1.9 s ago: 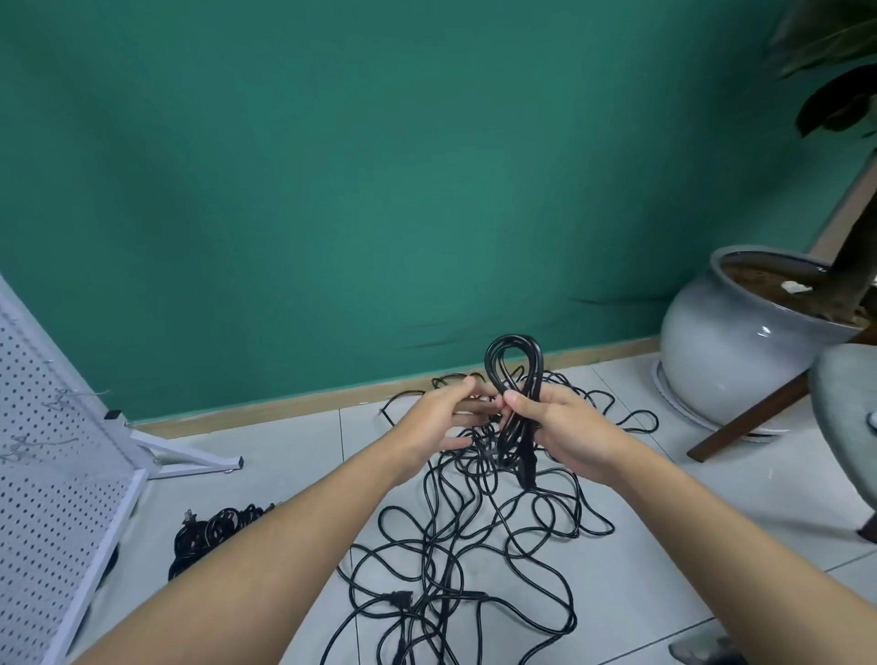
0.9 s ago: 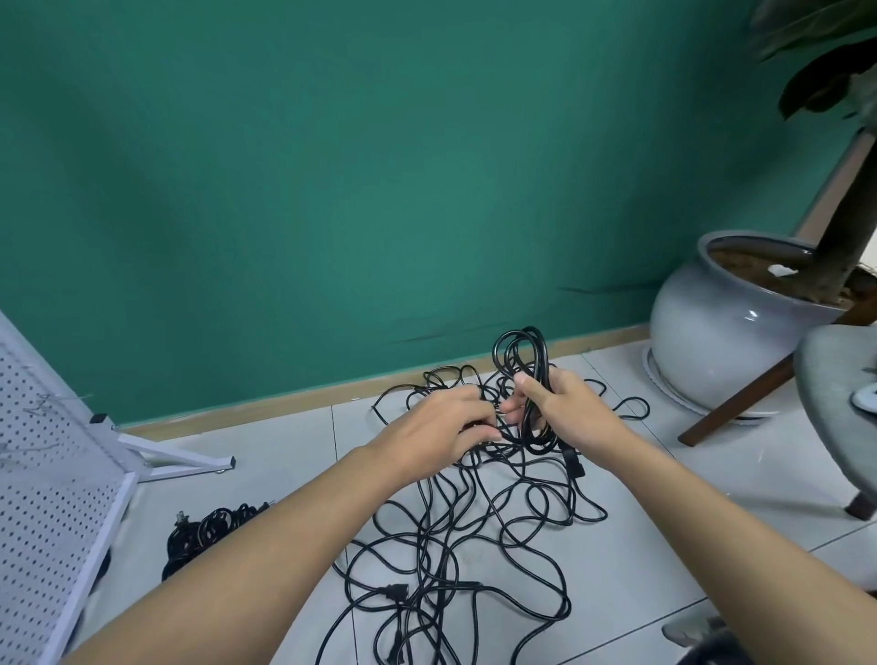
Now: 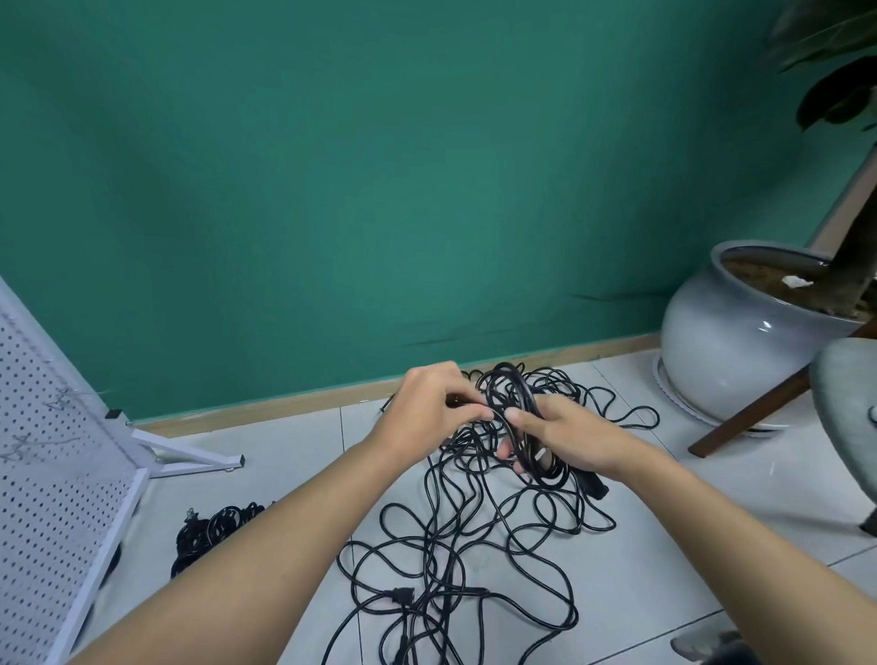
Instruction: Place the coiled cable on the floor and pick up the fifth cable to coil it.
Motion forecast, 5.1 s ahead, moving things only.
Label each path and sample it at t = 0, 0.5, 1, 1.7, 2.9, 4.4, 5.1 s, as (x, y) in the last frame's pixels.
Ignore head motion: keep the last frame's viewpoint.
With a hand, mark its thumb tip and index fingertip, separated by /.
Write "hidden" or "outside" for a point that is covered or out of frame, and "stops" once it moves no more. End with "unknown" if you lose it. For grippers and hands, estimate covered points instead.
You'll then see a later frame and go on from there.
long black power cable: (525, 424) (521, 421) (521, 405) (517, 404) (528, 415) (513, 409) (519, 395)
left hand: (492, 410)/(487, 406) (480, 382)/(466, 376) (463, 368)/(456, 382) (483, 366)/(483, 374) (508, 421)/(489, 389) (470, 372)/(469, 379) (468, 396)/(481, 390)
right hand: (507, 407)/(506, 428) (503, 409)/(510, 433) (506, 396)/(499, 415) (505, 397)/(507, 416) (508, 397)/(513, 421) (500, 402)/(502, 422) (506, 384)/(500, 399)

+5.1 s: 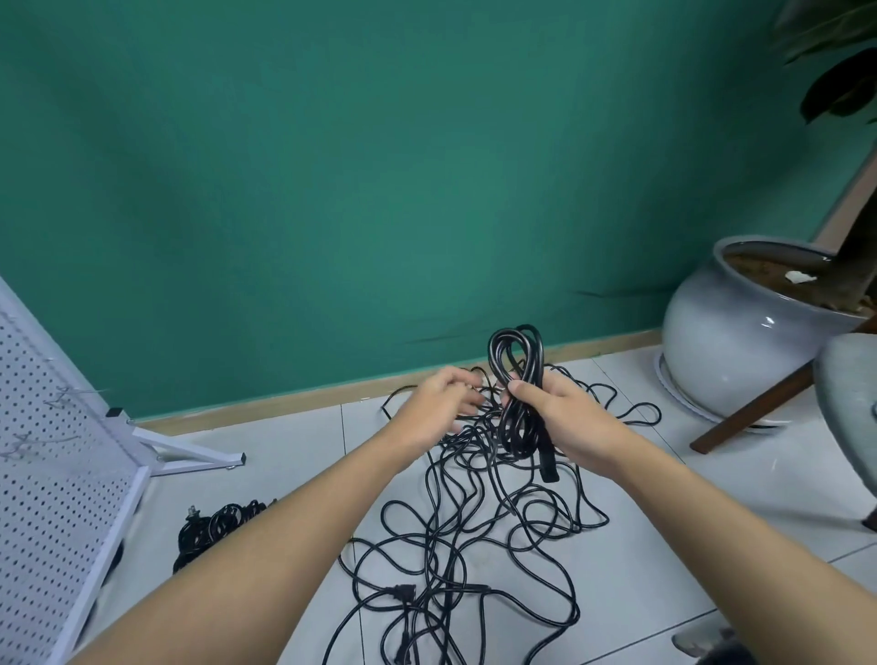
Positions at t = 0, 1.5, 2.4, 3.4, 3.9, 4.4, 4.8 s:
long black power cable: (519, 392) (522, 419) (513, 426) (499, 409) (506, 396) (536, 381) (547, 383)
left hand: (468, 393)/(481, 387) (501, 407)/(479, 395) (493, 377)/(488, 373) (462, 356)/(464, 361) (461, 368)/(474, 366) (491, 449)/(490, 458) (506, 424)/(507, 430)
right hand: (506, 381)/(500, 396) (500, 408)/(496, 427) (486, 412)/(495, 430) (486, 400)/(479, 409) (494, 387)/(481, 390) (526, 359)/(516, 373) (536, 362)/(542, 385)

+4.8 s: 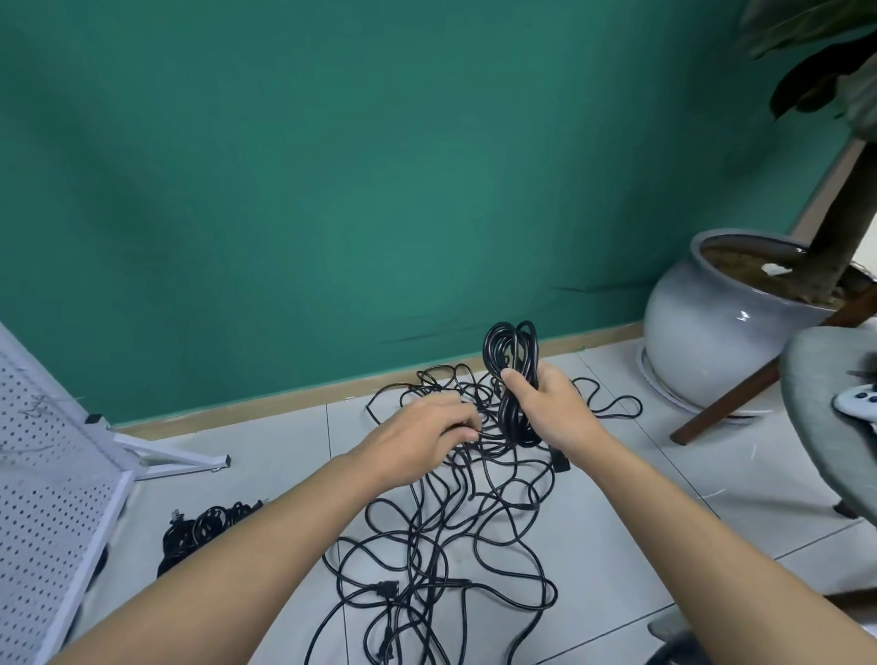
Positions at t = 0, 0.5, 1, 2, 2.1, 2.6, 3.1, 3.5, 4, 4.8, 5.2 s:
long black power cable: (514, 384) (530, 372) (493, 420) (484, 426) (481, 424) (488, 413) (475, 433) (481, 400) (450, 394) (476, 373) (491, 353)
left hand: (474, 425)/(476, 431) (453, 437)/(454, 440) (469, 410)/(455, 390) (444, 372)/(439, 378) (446, 370)/(440, 376) (456, 381)/(463, 350) (456, 391)/(448, 385) (435, 373)/(436, 390) (424, 340)/(416, 360) (441, 416)/(458, 398) (451, 443)/(459, 437)
right hand: (503, 364)/(509, 386) (513, 352)/(513, 372) (470, 401)/(467, 423) (455, 418)/(467, 431) (447, 417)/(473, 434) (469, 407)/(482, 422) (457, 425)/(470, 442) (467, 392)/(466, 404) (438, 382)/(424, 380) (463, 359)/(455, 369) (476, 336)/(471, 351)

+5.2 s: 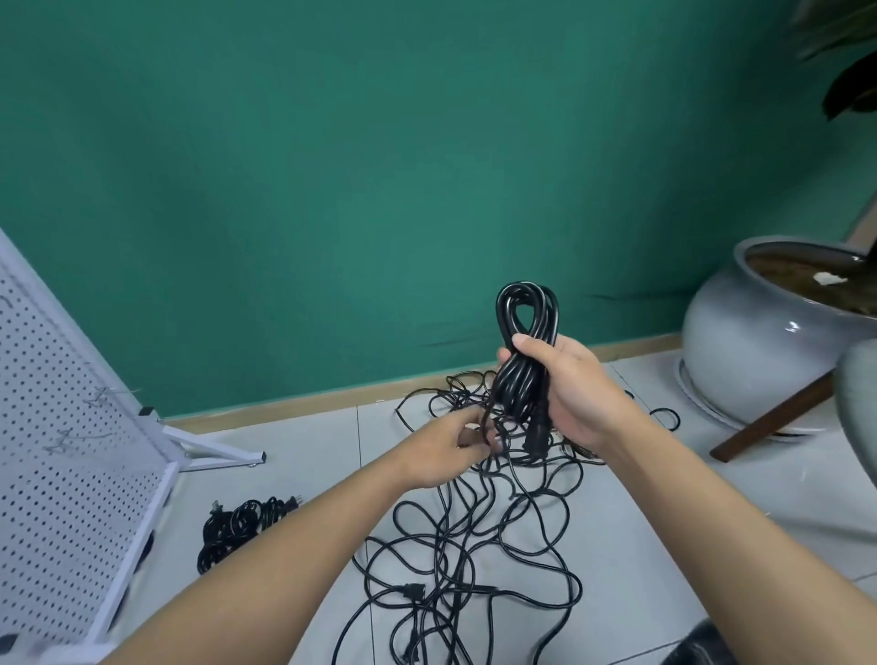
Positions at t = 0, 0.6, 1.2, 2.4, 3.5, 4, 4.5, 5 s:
long black power cable: (525, 357) (531, 372) (495, 393) (482, 411) (490, 412) (489, 421) (490, 422) (505, 406)
left hand: (483, 445)/(491, 439) (446, 387)/(442, 397) (458, 392)/(454, 407) (467, 393)/(424, 384) (470, 397)/(419, 405) (451, 402)/(432, 398) (465, 396)/(442, 388) (438, 379)/(443, 381)
right hand: (511, 338)/(506, 353) (518, 352)/(521, 373) (484, 377)/(474, 397) (461, 401)/(458, 415) (468, 400)/(457, 416) (470, 415)/(469, 422) (470, 414)/(490, 426) (484, 395)/(505, 410)

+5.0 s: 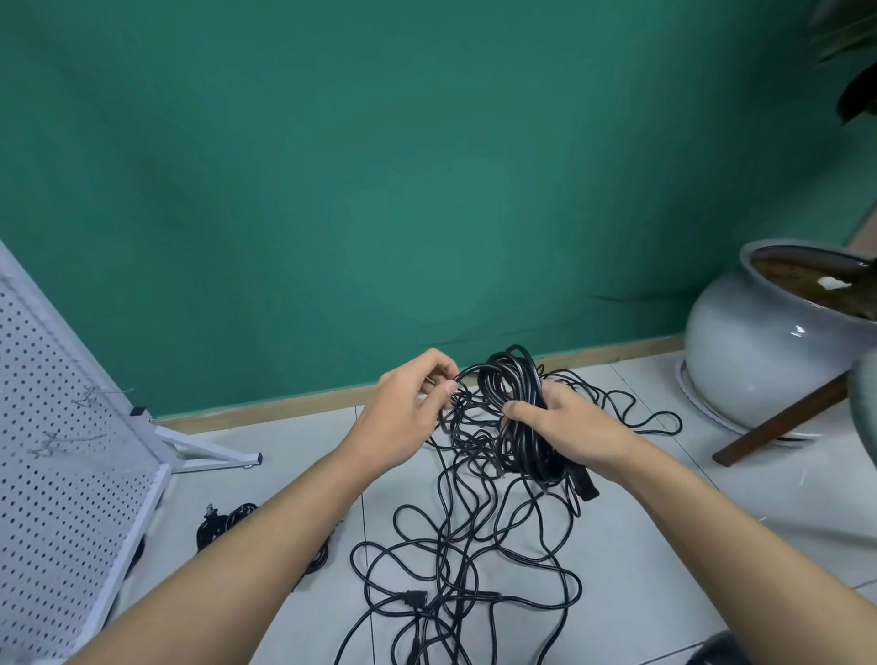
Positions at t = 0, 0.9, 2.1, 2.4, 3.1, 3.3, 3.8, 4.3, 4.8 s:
long black power cable: (521, 414) (505, 411) (620, 389) (627, 383) (508, 373) (506, 375) (492, 388) (489, 400) (479, 428)
left hand: (450, 385)/(456, 387) (456, 372)/(457, 380) (546, 473)/(551, 481) (483, 434)/(486, 454) (417, 434)/(425, 429) (434, 416)/(440, 425) (449, 392)/(451, 393) (444, 398)/(452, 399) (465, 401)/(445, 382)
right hand: (499, 402)/(520, 417) (490, 404)/(480, 398) (610, 369)/(606, 384) (609, 363)/(606, 364) (486, 347)/(490, 359) (482, 350)/(486, 361) (474, 375)/(470, 373) (463, 386)/(468, 388) (451, 432)/(463, 436)

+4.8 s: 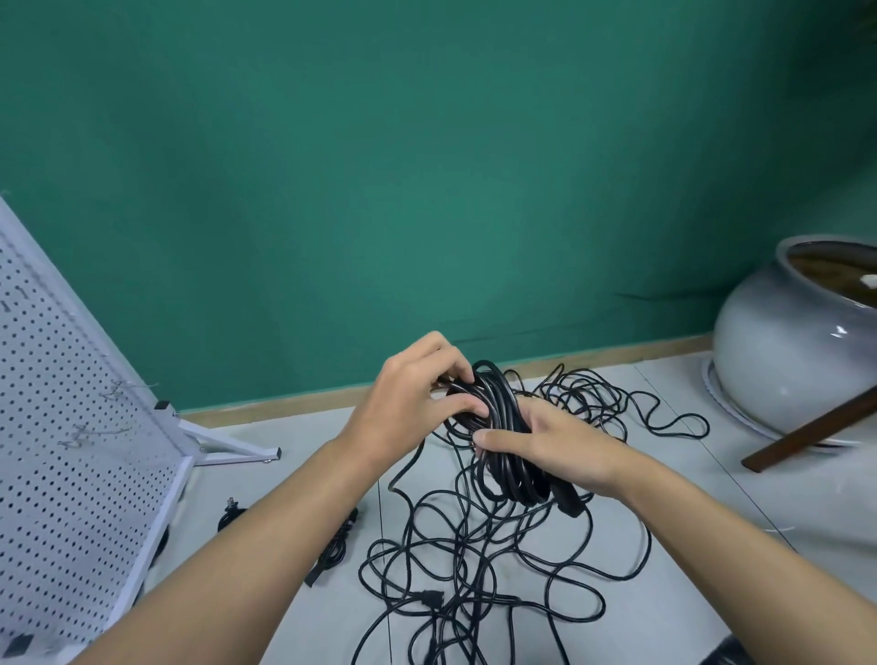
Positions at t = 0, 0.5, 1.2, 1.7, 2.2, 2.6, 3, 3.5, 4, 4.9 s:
long black power cable: (503, 432) (554, 410) (529, 402) (535, 392) (567, 380) (534, 410) (524, 424) (524, 413) (515, 411) (544, 379)
left hand: (489, 403)/(468, 383) (480, 381)/(480, 388) (488, 374)/(491, 367) (485, 371)/(488, 368) (496, 457)/(500, 472) (498, 403)/(497, 405) (497, 404)/(475, 393) (481, 389)/(465, 388) (479, 367)/(470, 377) (505, 475)/(514, 474)
right hand: (474, 436)/(486, 440) (534, 403)/(535, 413) (506, 395)/(504, 377) (510, 390)/(507, 371) (540, 364)/(545, 366) (508, 398)/(513, 406) (497, 420)/(491, 421) (498, 413)/(500, 410) (493, 410)/(491, 396) (526, 369)/(521, 378)

